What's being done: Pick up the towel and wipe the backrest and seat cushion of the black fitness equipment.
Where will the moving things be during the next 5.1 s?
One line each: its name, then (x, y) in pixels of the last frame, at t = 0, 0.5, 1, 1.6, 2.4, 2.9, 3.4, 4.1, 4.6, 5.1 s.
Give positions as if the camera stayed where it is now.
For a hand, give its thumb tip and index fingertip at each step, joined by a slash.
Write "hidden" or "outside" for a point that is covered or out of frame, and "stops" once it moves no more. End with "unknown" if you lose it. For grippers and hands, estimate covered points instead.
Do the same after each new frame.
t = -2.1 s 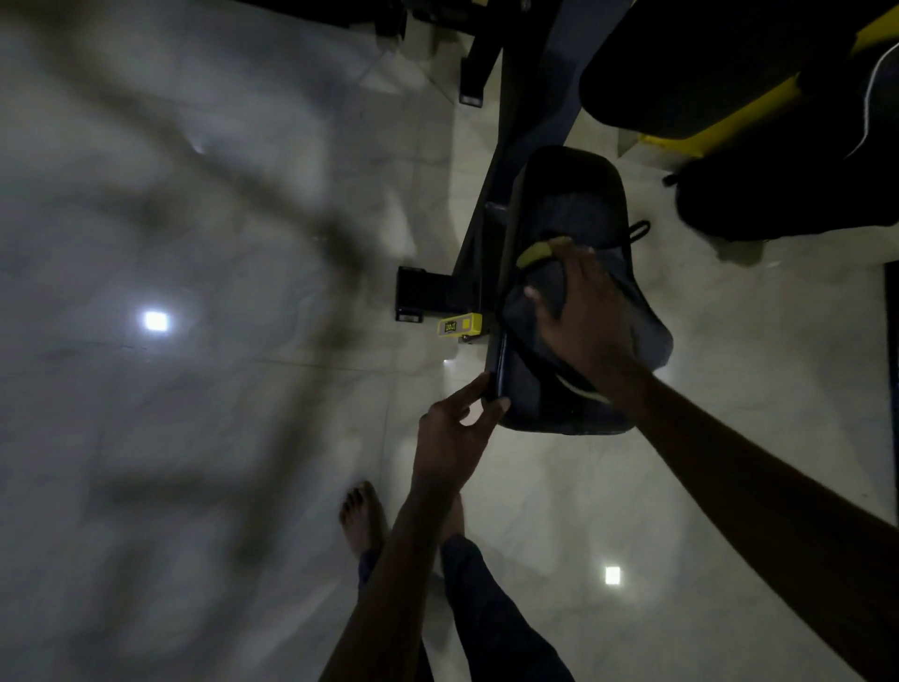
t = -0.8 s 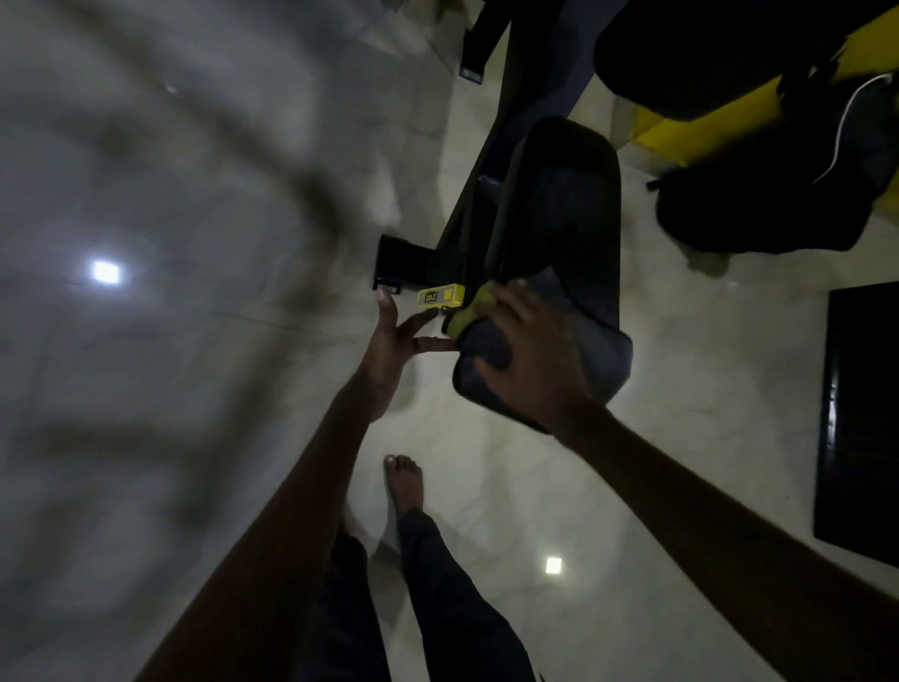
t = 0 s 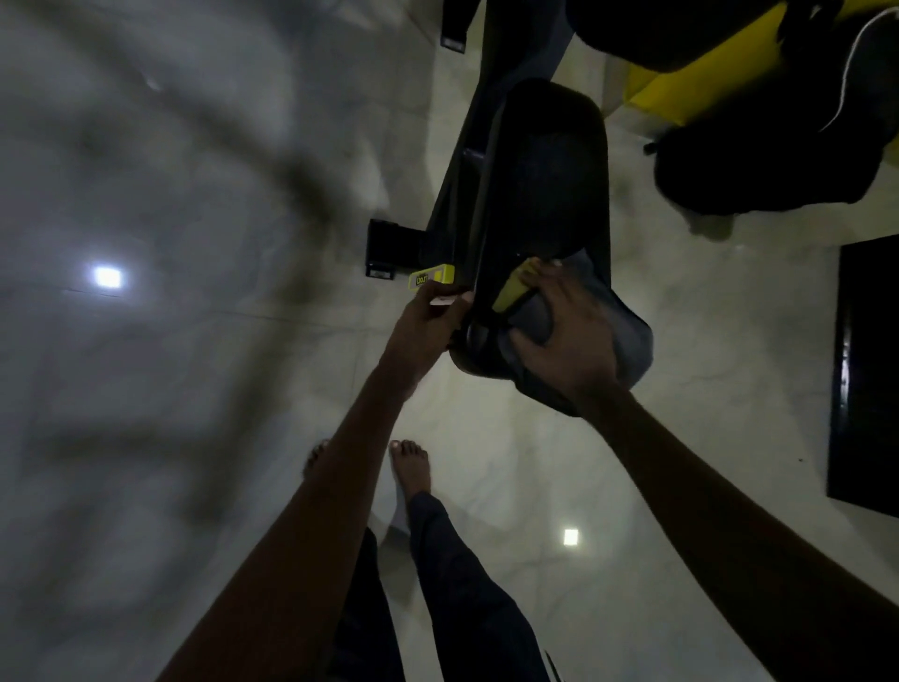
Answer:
grey and yellow towel: (573, 332) (582, 331) (579, 297) (603, 286) (598, 339) (590, 370) (476, 388) (453, 390) (492, 417) (484, 380)
left hand: (470, 296)/(467, 297) (473, 295)/(464, 268) (469, 295)/(460, 266) (497, 267)/(476, 229) (522, 267)/(473, 227) (513, 267)/(476, 222) (490, 279)/(473, 277) (486, 284)/(478, 301) (432, 249)/(460, 274) (406, 202)/(462, 252)
right hand: (515, 330)/(528, 269) (553, 297)/(586, 261) (531, 272)/(563, 220) (555, 270)/(580, 221) (591, 310)/(618, 284) (603, 348)/(621, 337) (515, 379)/(527, 386) (480, 373)/(512, 379) (452, 390)/(492, 351) (447, 334)/(458, 312)

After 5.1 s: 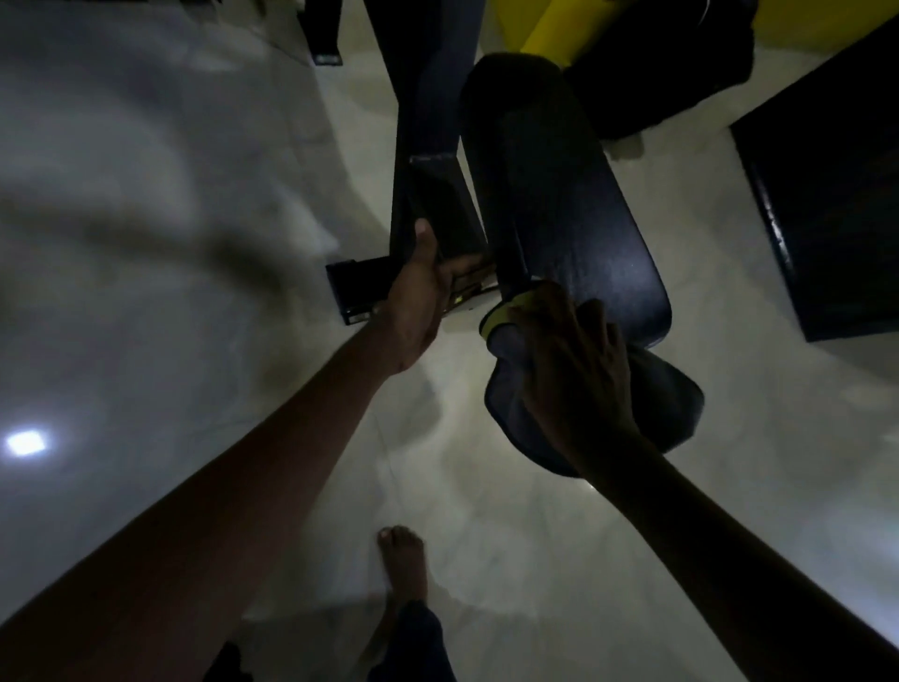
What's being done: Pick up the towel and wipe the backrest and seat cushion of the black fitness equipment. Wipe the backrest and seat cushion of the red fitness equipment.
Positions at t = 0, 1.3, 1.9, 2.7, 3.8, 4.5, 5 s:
grey and yellow towel: (587, 382) (553, 201) (554, 214) (545, 165) (553, 161) hidden hidden
left hand: (417, 231)/(485, 261) (552, 338)/(503, 282) (546, 340)/(503, 298) (549, 306)/(505, 244) (535, 311)/(506, 268) unknown
right hand: (522, 352)/(523, 324) (495, 207)/(483, 161) (487, 239)/(481, 186) (474, 166)/(474, 116) (482, 133)/(497, 90) unknown

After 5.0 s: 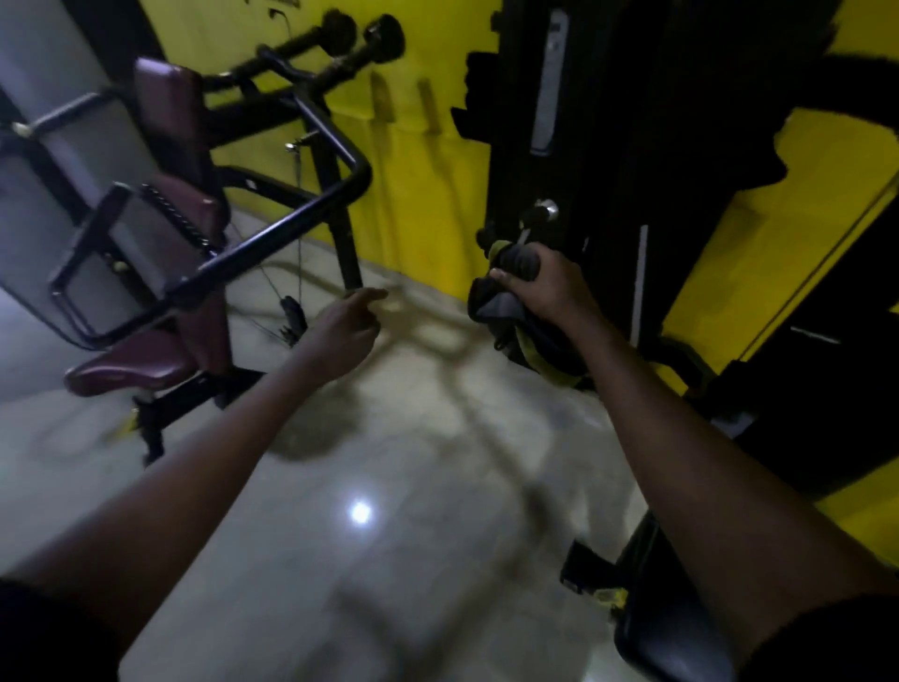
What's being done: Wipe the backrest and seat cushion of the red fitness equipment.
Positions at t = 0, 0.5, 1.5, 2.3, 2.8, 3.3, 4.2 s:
grey and yellow towel: (520, 309) (305, 234) outside (74, 101) (144, 85) (165, 99) (160, 98)
left hand: (375, 323)/(379, 293) (57, 284)/(65, 250) outside outside (70, 76)/(81, 61) (127, 83)/(139, 68) (138, 88)/(149, 66)
right hand: (484, 269)/(507, 264) (248, 193)/(289, 182) outside (39, 66)/(74, 58) (122, 53)/(148, 45) (158, 76)/(173, 66) (153, 82)/(168, 61)

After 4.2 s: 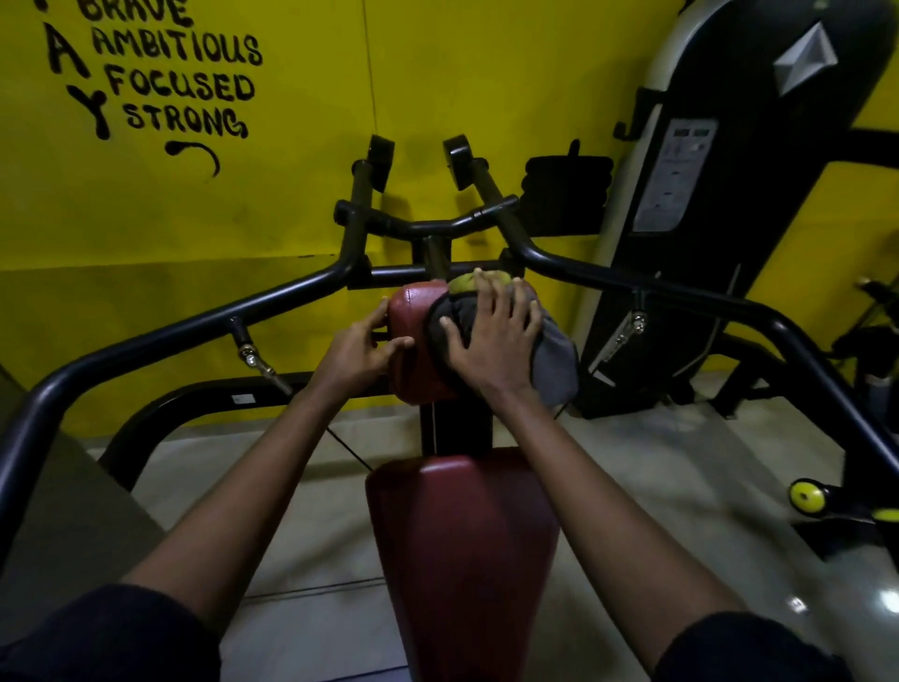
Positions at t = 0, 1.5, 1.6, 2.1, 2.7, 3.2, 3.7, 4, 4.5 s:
grey and yellow towel: (503, 340) (469, 339) (468, 333) (442, 351) (448, 398) (498, 382) (488, 339) (508, 328) (514, 343)
left hand: (413, 341)/(399, 294) (344, 263)/(393, 299) (342, 258)/(391, 296) (345, 243)/(389, 303) (370, 270)/(389, 320) (411, 294)/(409, 278) (405, 289)/(413, 278) (415, 293)/(412, 281) (435, 292)/(436, 279)
right hand: (458, 318)/(487, 274) (427, 310)/(446, 276) (424, 297)/(444, 267) (403, 347)/(395, 297) (420, 421)/(400, 368) (464, 367)/(487, 326) (445, 308)/(467, 275) (471, 292)/(487, 272) (512, 307)/(535, 289)

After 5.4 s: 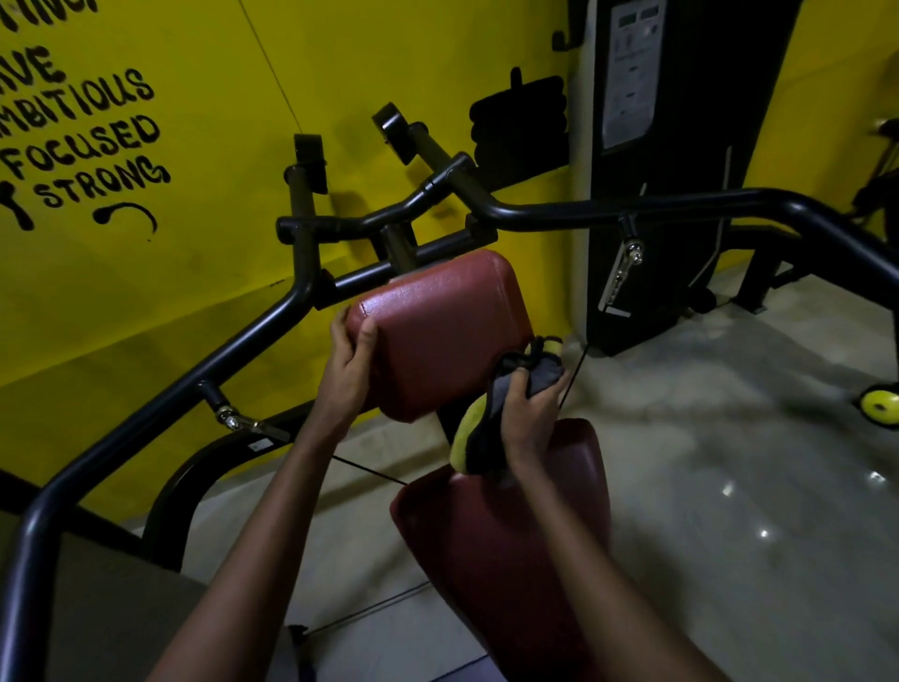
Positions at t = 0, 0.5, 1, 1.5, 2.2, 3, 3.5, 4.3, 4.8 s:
grey and yellow towel: (503, 405) (410, 442) (416, 501) (557, 494) (557, 491) (548, 490) (465, 531) (545, 508) (567, 494)
left hand: (373, 323)/(370, 309) (373, 333)/(377, 331) (353, 337)/(374, 344) (402, 500)/(410, 494) (403, 498)/(403, 493) (385, 507)/(398, 502) (323, 481)/(390, 499) (414, 477)/(422, 481) (441, 479)/(430, 479)
right hand: (521, 369)/(558, 366) (435, 407)/(474, 406) (414, 460)/(435, 435) (518, 471)/(531, 436) (521, 482)/(524, 439) (505, 470)/(525, 434) (429, 551)/(402, 499) (522, 520)/(511, 457) (549, 461)/(573, 427)

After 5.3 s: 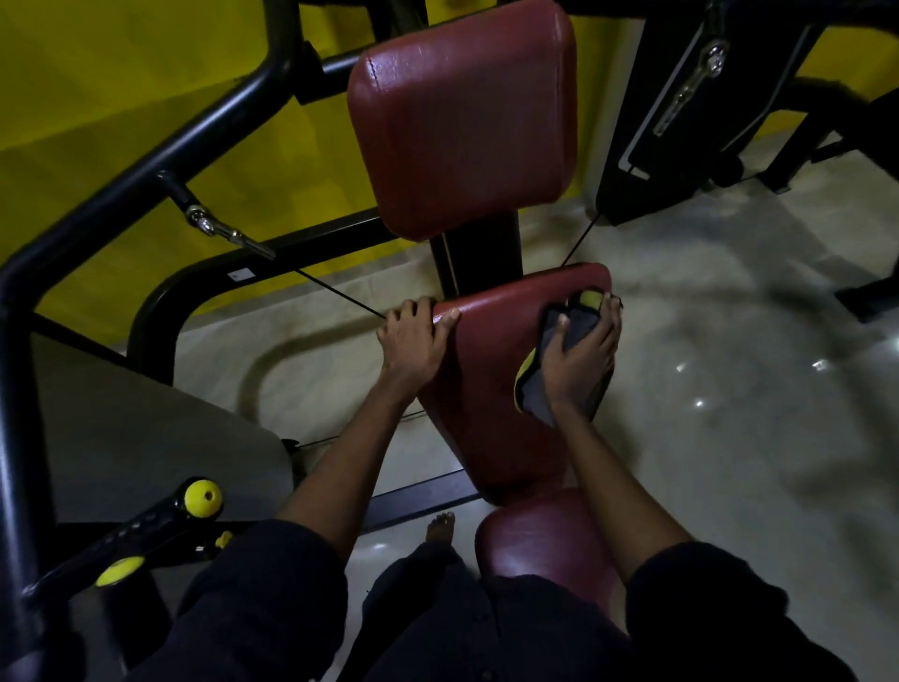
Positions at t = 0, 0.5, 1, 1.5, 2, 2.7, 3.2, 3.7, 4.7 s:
grey and yellow towel: (562, 360) (564, 367) (578, 322) (558, 399) (591, 340) (509, 346) (472, 364) (468, 383) (494, 404)
left hand: (449, 311)/(429, 307) (450, 312)/(430, 310) (449, 311)/(429, 311) (446, 312)/(442, 300) (433, 383)/(392, 364) (446, 417)/(411, 398) (450, 432)/(426, 413) (398, 460)/(436, 432) (417, 452)/(437, 433)
right hand: (567, 314)/(606, 300) (571, 327)/(609, 319) (565, 281)/(593, 259) (581, 356)/(613, 352) (560, 342)/(558, 288) (471, 370)/(449, 344) (437, 400)/(405, 365) (433, 414)/(408, 391) (467, 421)/(436, 409)

